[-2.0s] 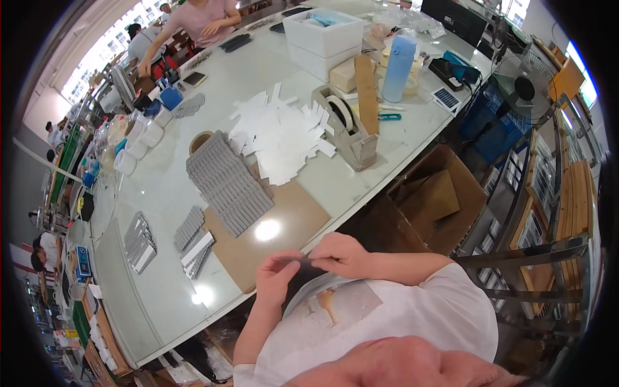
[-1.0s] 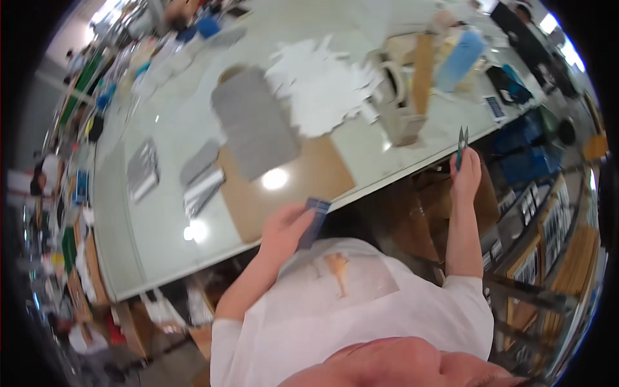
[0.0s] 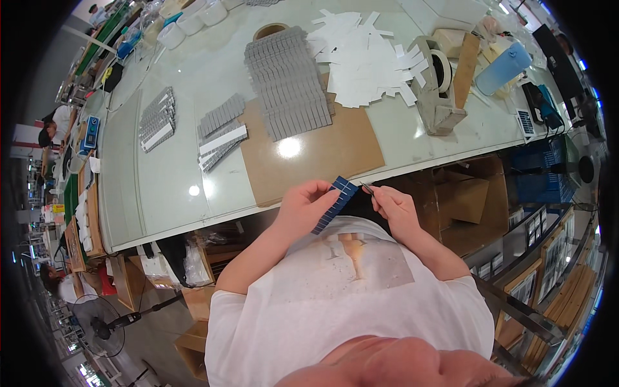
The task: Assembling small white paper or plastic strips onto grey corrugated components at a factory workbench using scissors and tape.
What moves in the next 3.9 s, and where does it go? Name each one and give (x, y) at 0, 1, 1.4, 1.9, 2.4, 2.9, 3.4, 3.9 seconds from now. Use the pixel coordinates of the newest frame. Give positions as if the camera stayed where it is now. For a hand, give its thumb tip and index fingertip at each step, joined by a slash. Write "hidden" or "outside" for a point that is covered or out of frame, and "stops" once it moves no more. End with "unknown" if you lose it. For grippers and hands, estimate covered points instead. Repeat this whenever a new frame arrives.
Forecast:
teal thread snips: (368, 191) (363, 195) (364, 197) (363, 197) (360, 195) (359, 195) (357, 194) (500, 118)
blue and grey solar cell strip: (334, 204) (337, 211) (338, 211) (338, 211) (335, 210) (333, 210) (326, 209) (257, 166)
left hand: (335, 195)/(336, 193) (340, 202)/(342, 200) (341, 202)/(343, 200) (340, 202)/(343, 200) (338, 201)/(340, 200) (335, 203)/(337, 203) (329, 202)/(331, 201) (257, 163)/(255, 152)
right hand: (375, 193)/(368, 202) (371, 199)/(359, 200) (372, 199)/(359, 202) (371, 200)/(357, 200) (369, 199)/(356, 199) (368, 199)/(354, 199) (365, 198)/(354, 199) (496, 122)/(500, 117)

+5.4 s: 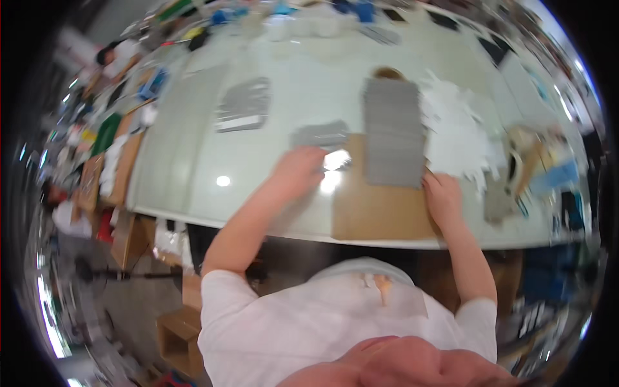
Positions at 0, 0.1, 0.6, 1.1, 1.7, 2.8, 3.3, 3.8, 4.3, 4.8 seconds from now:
blue and grey solar cell strip: hidden hidden hidden (396, 194) (407, 208) (398, 216) (398, 216) (393, 217) stops
white paper strip: hidden hidden hidden hidden hidden hidden hidden (438, 231) (444, 234) (411, 259)
pile of white paper strips: (457, 134) (457, 134) (457, 134) (457, 134) (457, 134) (460, 157) (458, 167) stops
left hand: (320, 177)/(323, 159) (320, 178)/(322, 168) (357, 211)/(363, 191) (394, 237)/(392, 209) (385, 234)/(386, 213) (368, 241)/(371, 232) (369, 241)/(372, 228) (366, 242)/(368, 229) (396, 249)/(401, 231) (397, 248)/(401, 230)
right hand: (425, 185)/(426, 182) (427, 187)/(427, 184) (434, 193)/(432, 187) (426, 210)/(430, 201) (422, 235)/(433, 217) (446, 223)/(458, 201) (454, 242)/(458, 234) (446, 241)/(445, 235) (448, 240)/(447, 230) (428, 239)/(425, 239)

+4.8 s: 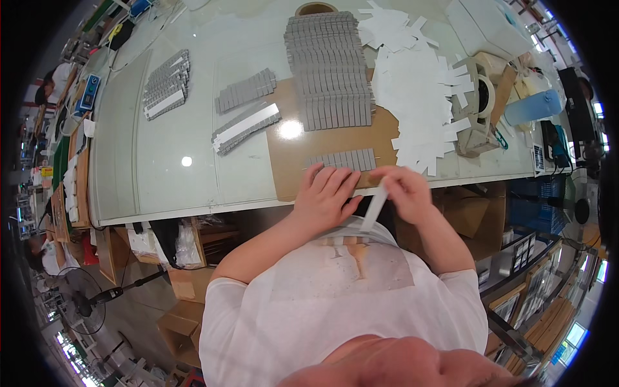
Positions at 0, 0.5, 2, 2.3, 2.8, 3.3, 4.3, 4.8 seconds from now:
white paper strip: (374, 207) (363, 206) (341, 162) stops
left hand: (356, 196)/(355, 174) (355, 196)/(355, 174) (315, 196)/(314, 180) (315, 196)/(315, 180) (314, 196)/(313, 180) (341, 202)/(342, 180) stops
right hand: (390, 180)/(387, 181) (368, 186)/(372, 183) (371, 154)/(370, 149) (371, 154)/(371, 148) (382, 175)/(382, 167) (358, 187)/(356, 172) stops

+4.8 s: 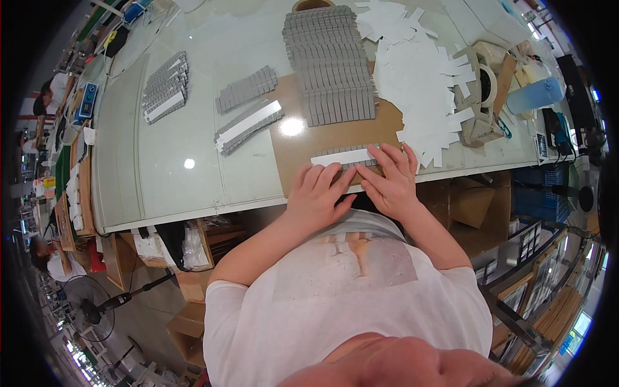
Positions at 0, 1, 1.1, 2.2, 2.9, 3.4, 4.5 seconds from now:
piece of clear tape: hidden hidden hidden (468, 154) (477, 158) (475, 158) (473, 183)
left hand: (349, 196)/(351, 171) (322, 197)/(326, 181) (322, 196)/(325, 181) (353, 195)/(357, 177) (436, 134)/(453, 115) (483, 98)/(483, 71) (483, 136)/(486, 107)
right hand: (365, 181)/(362, 166) (495, 119)/(497, 120) (492, 115)/(489, 116) (476, 166)/(471, 164) (481, 171)/(475, 165) (475, 171)/(471, 165) (475, 185)/(475, 184)

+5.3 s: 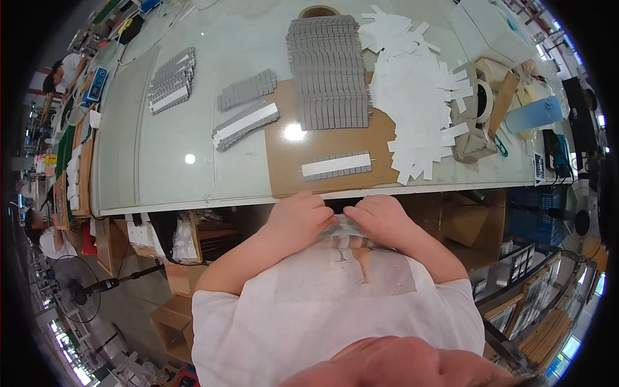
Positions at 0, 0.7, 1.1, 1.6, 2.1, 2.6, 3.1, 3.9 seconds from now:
piece of clear tape: (339, 215) (359, 171) (359, 171) (357, 179) (346, 164) (339, 164) (339, 164) hidden
left hand: (330, 227)/(328, 218) (338, 205)/(354, 173) unknown
right hand: (354, 221)/(350, 214) (365, 185)/(365, 180) (364, 185)/(365, 180) (373, 180)/(373, 177) (368, 166)/(372, 167) (344, 190)/(346, 169) (367, 184)/(371, 166) (345, 201)/(349, 175)

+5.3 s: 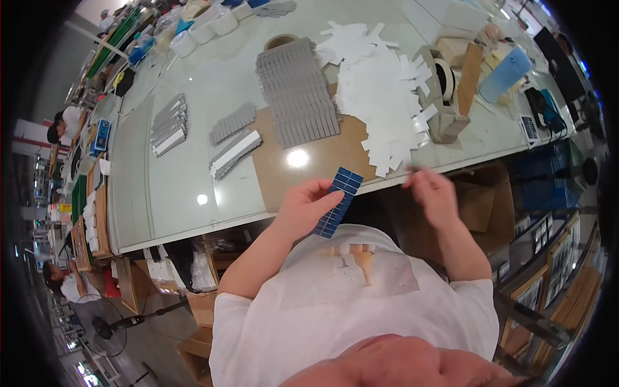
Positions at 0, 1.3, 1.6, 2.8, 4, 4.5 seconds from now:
teal thread snips: (412, 170) (362, 196) (363, 196) (362, 201) stops
blue and grey solar cell strip: (338, 201) (333, 216) stops
left hand: (338, 195)/(342, 188) (336, 209)/(339, 204) stops
right hand: (415, 176)/(404, 176) (369, 189)/(360, 204) (369, 194)/(359, 201) (369, 192)/(366, 213) (370, 195)/(358, 206) (370, 196)/(358, 206)

